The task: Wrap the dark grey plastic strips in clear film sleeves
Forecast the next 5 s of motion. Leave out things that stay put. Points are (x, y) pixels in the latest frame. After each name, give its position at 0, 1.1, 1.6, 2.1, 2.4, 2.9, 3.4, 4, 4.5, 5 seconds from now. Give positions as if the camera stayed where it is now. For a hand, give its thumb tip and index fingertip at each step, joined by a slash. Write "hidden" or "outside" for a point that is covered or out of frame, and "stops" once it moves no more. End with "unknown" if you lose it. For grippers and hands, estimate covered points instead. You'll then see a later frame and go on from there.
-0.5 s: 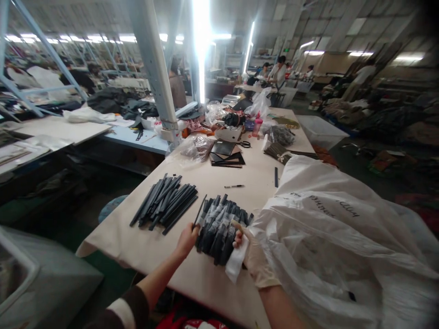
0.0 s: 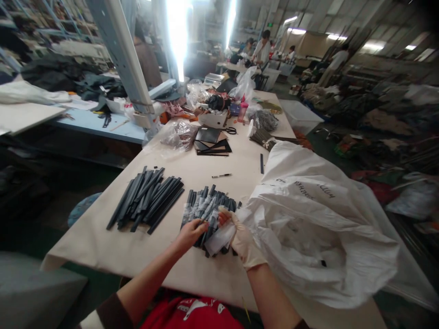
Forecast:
dark grey plastic strip: (199, 226) (238, 246) (242, 228) (214, 223) (189, 214) hidden hidden hidden hidden hidden
dark grey plastic strip: hidden hidden hidden hidden hidden (168, 206) (200, 235) (242, 251) (231, 249) (229, 240)
bunch of clear film sleeves: (220, 238) (269, 255) (258, 235) (227, 233) (225, 251) (223, 238) (226, 240) (272, 257) (261, 239) (251, 249)
left hand: (203, 224)/(203, 230) (225, 263)/(221, 257) (231, 249)/(226, 241) (203, 236)/(203, 244) (185, 218)/(186, 226) (169, 208)/(172, 208) (216, 246)/(210, 251) (231, 264)/(228, 258) (230, 258)/(226, 244) (218, 256)/(213, 265)
right hand: (229, 213)/(225, 211) (267, 218)/(267, 228) (239, 240)/(234, 239) (219, 228)/(214, 236) (230, 220)/(225, 218) (229, 212)/(227, 207) (241, 212)/(232, 209) (273, 224)/(268, 233) (244, 238)/(243, 246) (243, 226)/(240, 243)

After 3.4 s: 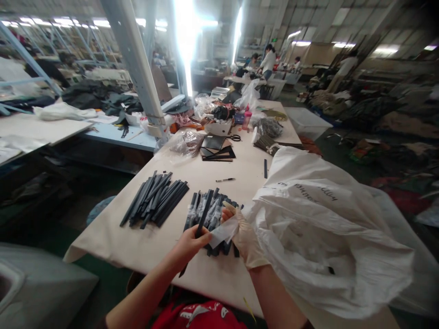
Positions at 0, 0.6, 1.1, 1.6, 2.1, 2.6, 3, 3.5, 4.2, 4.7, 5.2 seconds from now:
dark grey plastic strip: (200, 227) (237, 241) (227, 240) (226, 232) (209, 219) (199, 211) hidden hidden hidden hidden hidden
bunch of clear film sleeves: (224, 232) (265, 248) (255, 232) (245, 240) (217, 222) (218, 225) (228, 228) (237, 235) (246, 240) (230, 226) (213, 217)
left hand: (214, 236)/(209, 241) (226, 252)/(225, 249) (226, 248)/(224, 237) (215, 245)/(211, 253) (202, 231)/(199, 240) (194, 220)/(196, 222) (205, 217)/(206, 216) (230, 229)/(227, 236) (239, 256)/(245, 246) (218, 229)/(218, 234) (192, 213)/(195, 216)
right hand: (237, 208)/(230, 206) (265, 217)/(262, 228) (239, 230)/(239, 238) (237, 219)/(235, 235) (212, 217)/(208, 224) (215, 211)/(211, 214) (231, 207)/(226, 205) (246, 219)/(234, 216) (251, 219)/(254, 236) (237, 212)/(228, 221) (205, 215)/(207, 217)

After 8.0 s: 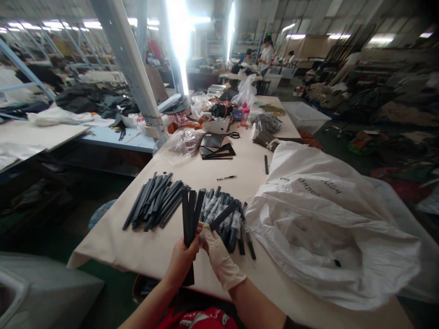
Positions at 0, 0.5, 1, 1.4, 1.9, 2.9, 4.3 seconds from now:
bunch of dark grey plastic strips: (190, 228) (205, 218) (218, 209) (268, 221) (335, 226) (303, 209) (219, 217)
bunch of clear film sleeves: hidden hidden hidden (318, 231) (365, 240) (319, 232) (272, 229)
right hand: (213, 220)/(203, 219) (282, 230)/(276, 228) (312, 230)/(315, 227) (324, 227)/(321, 227) (368, 230)/(355, 228) (321, 227)/(311, 229) (276, 206)/(271, 220)

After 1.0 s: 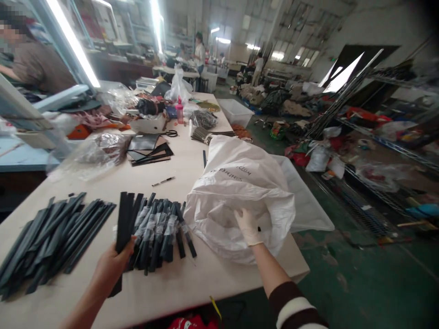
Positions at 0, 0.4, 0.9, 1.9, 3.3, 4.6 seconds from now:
bunch of dark grey plastic strips: (124, 233) (179, 228) (234, 212) (206, 206) (109, 248) (136, 257)
bunch of clear film sleeves: hidden (239, 214) (256, 215) (222, 222) (173, 239) hidden
left hand: (146, 239)/(141, 247) (193, 236)/(185, 239) (249, 215)/(241, 216) (215, 219)/(208, 224) (121, 257)/(116, 266) (145, 269)/(142, 277)
right hand: (235, 215)/(238, 211) (243, 210)/(242, 210) (256, 206)/(251, 207) (223, 216)/(218, 221) (174, 213)/(175, 228) unknown

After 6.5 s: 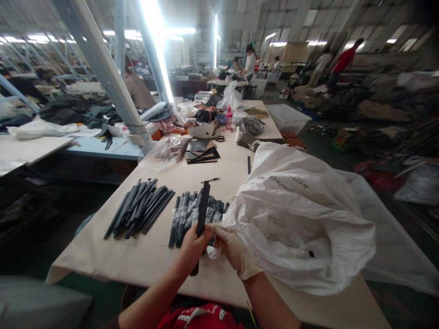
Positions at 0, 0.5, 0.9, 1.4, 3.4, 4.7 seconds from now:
bunch of dark grey plastic strips: (201, 224) (192, 229) (196, 240) (198, 239) (189, 224) (203, 233)
bunch of clear film sleeves: (217, 238) (223, 231) (226, 240) (220, 245) (217, 227) (216, 242)
left hand: (212, 227)/(208, 233) (201, 232)/(198, 242) (195, 253)/(194, 263) (200, 246)/(195, 260) (199, 225)/(202, 226) (205, 240)/(203, 240)
right hand: (213, 227)/(209, 227) (219, 218)/(217, 231) (230, 213)/(230, 225) (212, 225)/(216, 235) (220, 212)/(219, 206) (217, 234)/(217, 242)

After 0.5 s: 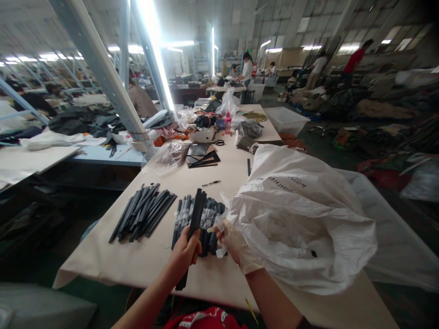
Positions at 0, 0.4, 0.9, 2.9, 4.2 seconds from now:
bunch of dark grey plastic strips: (193, 228) (197, 239) (199, 238) (191, 225) (204, 232)
bunch of clear film sleeves: (222, 230) (225, 238) (220, 243) (218, 227) (216, 240)
left hand: (201, 231)/(199, 241) (196, 251)/(195, 261) (201, 245)/(197, 258) (200, 225)/(203, 227) (205, 238)/(204, 239)
right hand: (219, 218)/(217, 230) (229, 212)/(229, 224) (212, 224)/(216, 234) (220, 212)/(219, 207) (217, 232)/(217, 240)

